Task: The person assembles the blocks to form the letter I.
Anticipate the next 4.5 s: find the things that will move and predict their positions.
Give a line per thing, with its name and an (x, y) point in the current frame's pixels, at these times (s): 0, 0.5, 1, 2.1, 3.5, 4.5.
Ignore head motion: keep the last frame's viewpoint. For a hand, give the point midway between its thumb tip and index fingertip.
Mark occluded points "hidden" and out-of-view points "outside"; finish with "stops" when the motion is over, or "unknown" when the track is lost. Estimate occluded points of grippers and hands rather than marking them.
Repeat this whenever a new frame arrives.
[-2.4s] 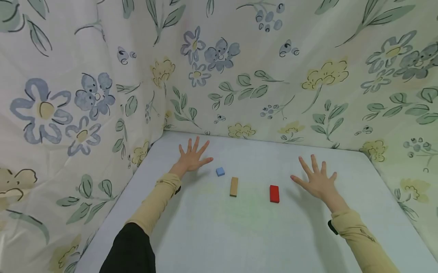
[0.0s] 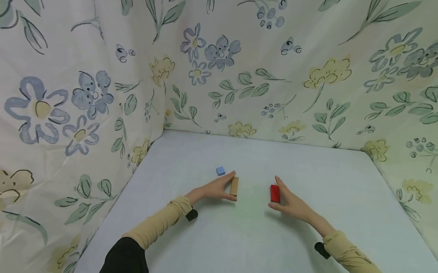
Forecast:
red rectangular block: (275, 194) (275, 194) (275, 194) (274, 193) (272, 189) (263, 188)

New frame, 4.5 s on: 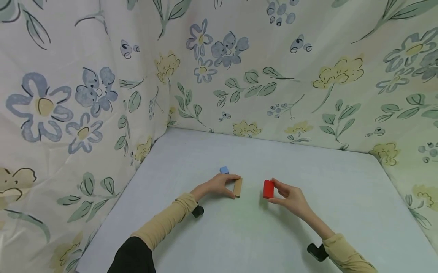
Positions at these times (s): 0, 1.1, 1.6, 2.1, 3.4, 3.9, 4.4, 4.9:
red rectangular block: (268, 190) (260, 192) (259, 195) (258, 198) (257, 200) stops
right hand: (271, 191) (263, 194) (261, 197) (260, 199) (258, 202) stops

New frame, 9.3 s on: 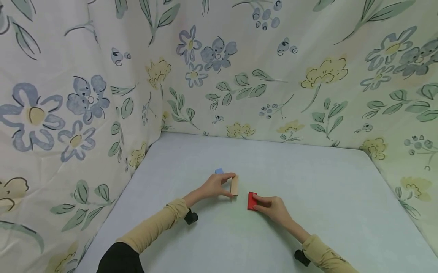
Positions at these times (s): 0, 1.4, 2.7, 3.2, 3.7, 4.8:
long natural wood block: (234, 186) (247, 175) (255, 172) (254, 174) (255, 176) (252, 182)
left hand: (234, 187) (246, 176) (255, 172) (255, 175) (255, 176) (254, 182)

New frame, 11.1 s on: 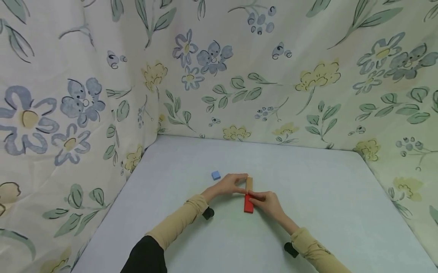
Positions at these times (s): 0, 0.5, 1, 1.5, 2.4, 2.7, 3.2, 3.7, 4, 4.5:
left hand: (248, 184) (240, 178) (225, 168) (218, 170) (215, 175) stops

